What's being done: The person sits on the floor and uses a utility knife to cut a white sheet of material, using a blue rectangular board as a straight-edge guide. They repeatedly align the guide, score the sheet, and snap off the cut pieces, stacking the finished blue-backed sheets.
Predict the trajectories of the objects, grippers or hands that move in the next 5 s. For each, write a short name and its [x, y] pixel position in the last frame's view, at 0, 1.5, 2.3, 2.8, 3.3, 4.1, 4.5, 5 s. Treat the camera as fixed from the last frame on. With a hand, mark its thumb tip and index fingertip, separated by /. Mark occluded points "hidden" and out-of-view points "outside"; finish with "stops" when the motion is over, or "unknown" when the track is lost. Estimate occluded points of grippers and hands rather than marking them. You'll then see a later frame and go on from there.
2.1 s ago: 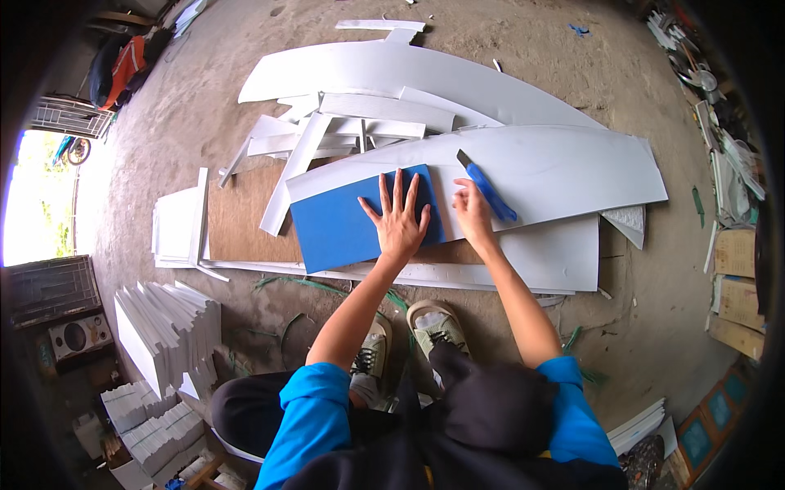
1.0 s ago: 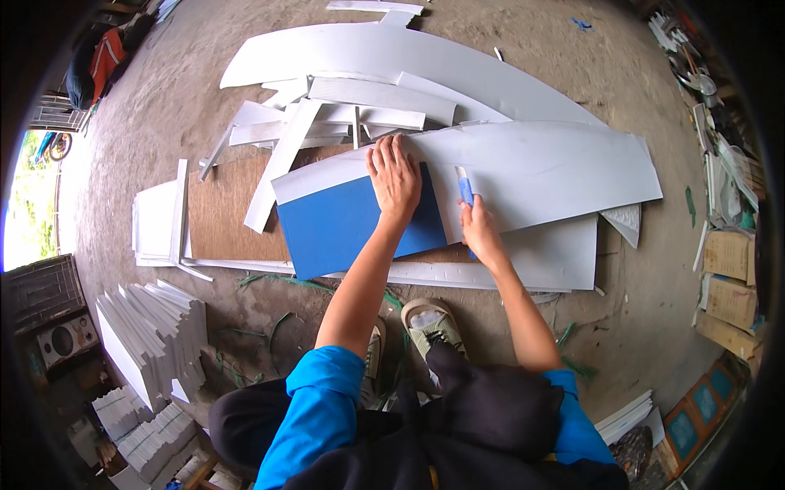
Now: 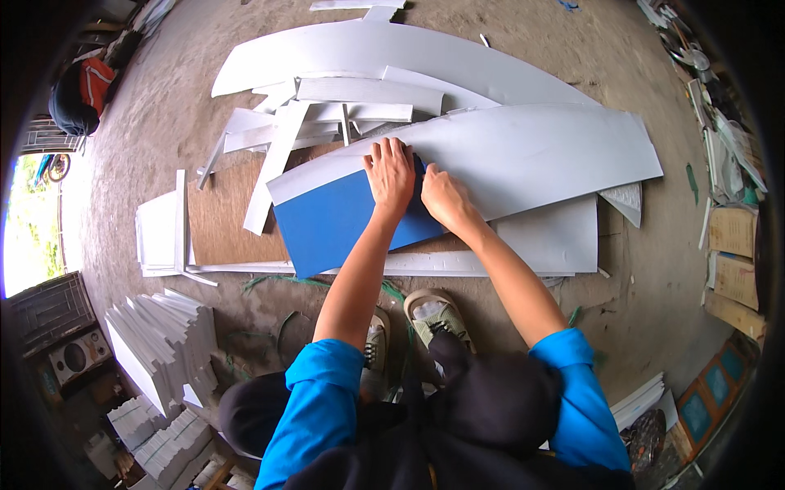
blue rectangular board: [356, 217] [356, 217] [356, 217] [356, 217] [356, 217] [356, 217] [358, 213] [349, 185]
blue utility knife: [422, 169] [420, 167] [448, 245] [444, 186] [417, 165] [453, 243] [447, 215] [436, 188]
left hand: [408, 149]/[397, 148] [405, 147]/[394, 150] [406, 147]/[393, 147] [403, 146]/[396, 150] [404, 146]/[395, 151] [398, 147]/[389, 148] [306, 237]/[277, 243] [310, 212]/[266, 220]
right hand: [430, 180]/[435, 179] [422, 173]/[431, 172] [450, 258]/[457, 253] [444, 192]/[451, 192] [423, 173]/[427, 172] [459, 255]/[462, 252] [443, 216]/[442, 218] [432, 188]/[428, 181]

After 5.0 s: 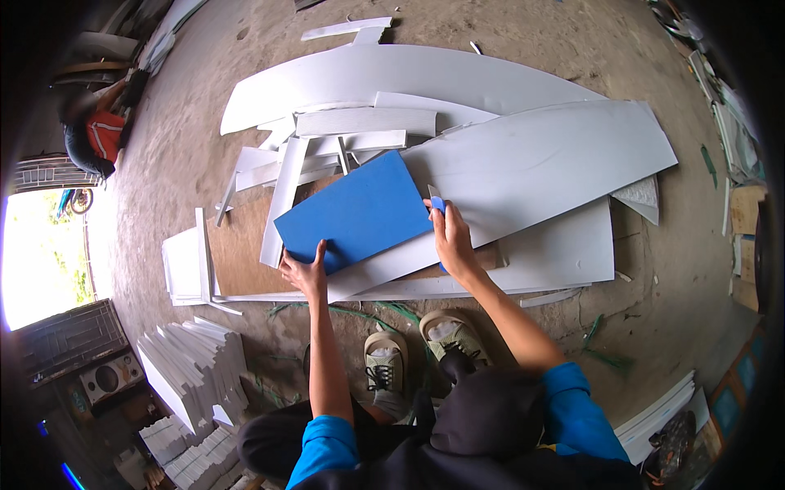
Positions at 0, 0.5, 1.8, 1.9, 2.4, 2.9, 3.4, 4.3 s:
blue rectangular board: [356, 214] [356, 213] [355, 238] stops
blue utility knife: [439, 211] [439, 211] [419, 183] [417, 181] [410, 179] [447, 237] [431, 188] [454, 258]
left hand: [323, 242]/[283, 251] [324, 241]/[282, 248] [390, 177]/[385, 177] stops
right hand: [434, 212]/[430, 205] [437, 211]/[431, 204] [420, 191]/[429, 186] [418, 189]/[427, 183] [417, 187]/[423, 180] [448, 243]/[453, 239] [431, 196]/[441, 196] [458, 264]/[463, 262]

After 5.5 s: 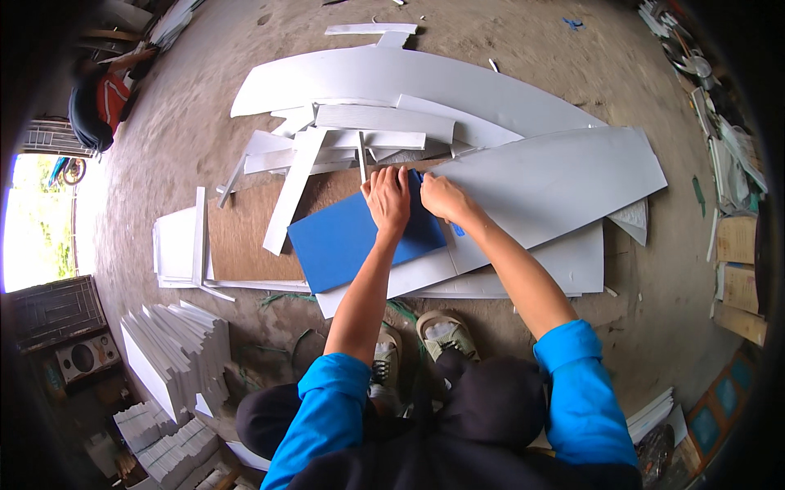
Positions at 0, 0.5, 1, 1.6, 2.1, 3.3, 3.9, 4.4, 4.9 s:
blue rectangular board: [364, 233] [364, 233] [364, 234] [280, 208] [267, 216] stops
blue utility knife: [427, 185] [461, 274] [483, 246] [480, 202] [518, 224] [516, 229] [509, 229] [502, 223] [508, 259]
long white foam sheet: [548, 186] [548, 186] [548, 186] [551, 192] [556, 197] [591, 147] [596, 156] [596, 161] [574, 152]
short white foam panel: hidden hidden hidden [376, 246] [386, 257] [376, 207] [373, 215] [378, 220] [368, 217]
left hand: [403, 169]/[396, 176] [402, 170]/[394, 175] [448, 236]/[442, 206] [386, 197]/[379, 168] [421, 218]/[414, 172] [463, 195]/[464, 172] [468, 200]/[463, 185] [473, 209]/[470, 191] [466, 207]/[470, 189]
right hand: [429, 191]/[433, 191] [468, 287]/[469, 281] [480, 249]/[485, 247] [471, 206]/[474, 190] [524, 239]/[526, 206] [519, 253]/[528, 248] [514, 253]/[525, 242] [507, 244]/[516, 237] [512, 278]/[519, 275]

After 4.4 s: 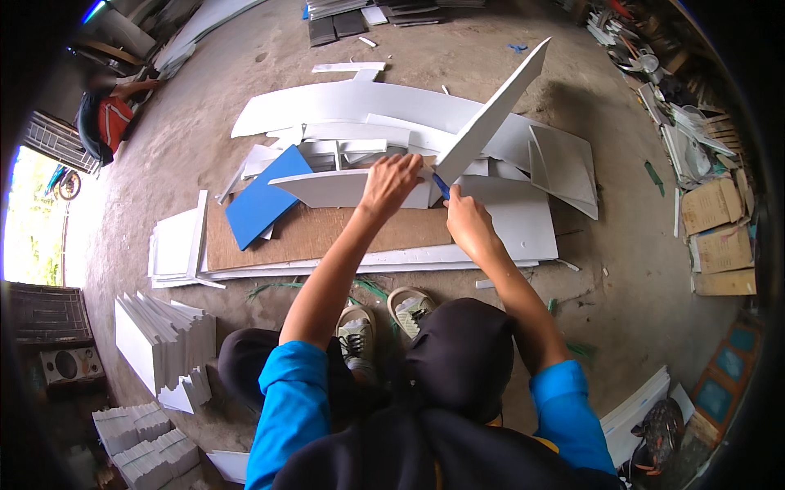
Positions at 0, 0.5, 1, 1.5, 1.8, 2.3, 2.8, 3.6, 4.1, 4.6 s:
blue utility knife: [443, 187] [460, 230] [464, 211] [416, 157] [382, 186] [395, 211] [377, 225] [431, 207] [425, 173] [400, 140]
long white foam sheet: [493, 116] [467, 108] [435, 121] [435, 121] [435, 121] [435, 121] [435, 121] [435, 121] [402, 126] [401, 107]
short white foam panel: [348, 190] [341, 187] [335, 191] [290, 198] [290, 235] [290, 246] [284, 254] [306, 235] [317, 222] [322, 219]
left hand: [420, 180]/[414, 164] [414, 177]/[414, 162] [400, 176]/[404, 163] [356, 178]/[358, 166] [341, 213]/[348, 200] [338, 225]/[336, 220] [330, 225]/[330, 220] [343, 202]/[345, 184] [356, 196]/[349, 170] [365, 190]/[359, 163]
right hand: [449, 203]/[457, 198] [465, 246]/[472, 244] [465, 224]/[470, 227] [413, 163]/[405, 165] [382, 199]/[387, 196] [399, 221]/[408, 214] [386, 231]/[394, 230] [428, 202]/[435, 215] [407, 182]/[416, 179] [391, 152]/[397, 150]

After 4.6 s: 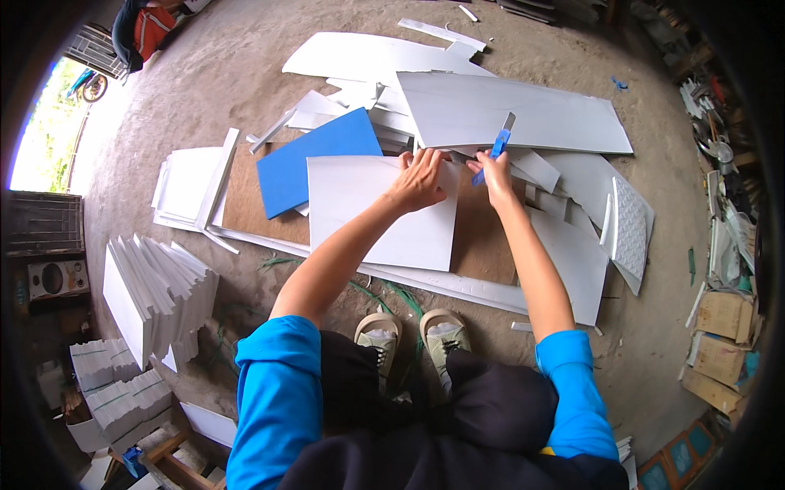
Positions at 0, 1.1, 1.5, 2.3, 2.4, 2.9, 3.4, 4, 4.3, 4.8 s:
blue rectangular board: [309, 152] [309, 152] [309, 152] [312, 164] [314, 166] [436, 213] [438, 232] stops
blue utility knife: [497, 147] [528, 236] [522, 219] stops
short white foam panel: [383, 211] [441, 240] [437, 220] [441, 181] stops
left hand: [442, 193]/[447, 158] [393, 259]/[368, 222] [387, 230]/[361, 200] [280, 201]/[269, 196] [280, 204]/[269, 196] [373, 237]/[367, 206] [362, 254]/[360, 225] [375, 270]/[363, 227] [371, 267]/[363, 231] [370, 266]/[365, 233]
right hand: [480, 155]/[487, 154] [509, 251]/[519, 243] [508, 231]/[519, 226] [383, 157]/[391, 132] [384, 159]/[394, 132] [522, 241]/[533, 221] [513, 261]/[520, 245] [506, 265]/[521, 248] stops

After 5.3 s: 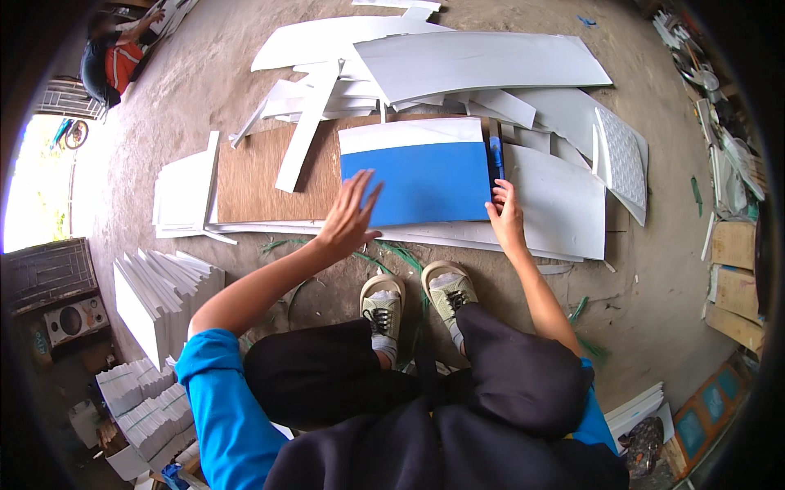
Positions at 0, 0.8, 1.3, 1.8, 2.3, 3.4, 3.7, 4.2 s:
short white foam panel: [411, 134] [419, 134] [413, 132] [409, 135] [410, 137] [417, 134] [424, 137] [449, 141]
left hand: [385, 235]/[384, 181] [459, 228]/[470, 188] [458, 230]/[470, 187] [355, 210]/[329, 188] [378, 202]/[347, 176] [420, 213]/[384, 226] [415, 220]/[379, 225] [396, 208]/[368, 192]
right hand: [490, 203]/[500, 180] [490, 225]/[503, 196] [482, 225]/[497, 197] [480, 193]/[499, 166] [493, 194]/[504, 161] [432, 168]/[433, 123] [435, 171]/[441, 127] [442, 182]/[466, 153]

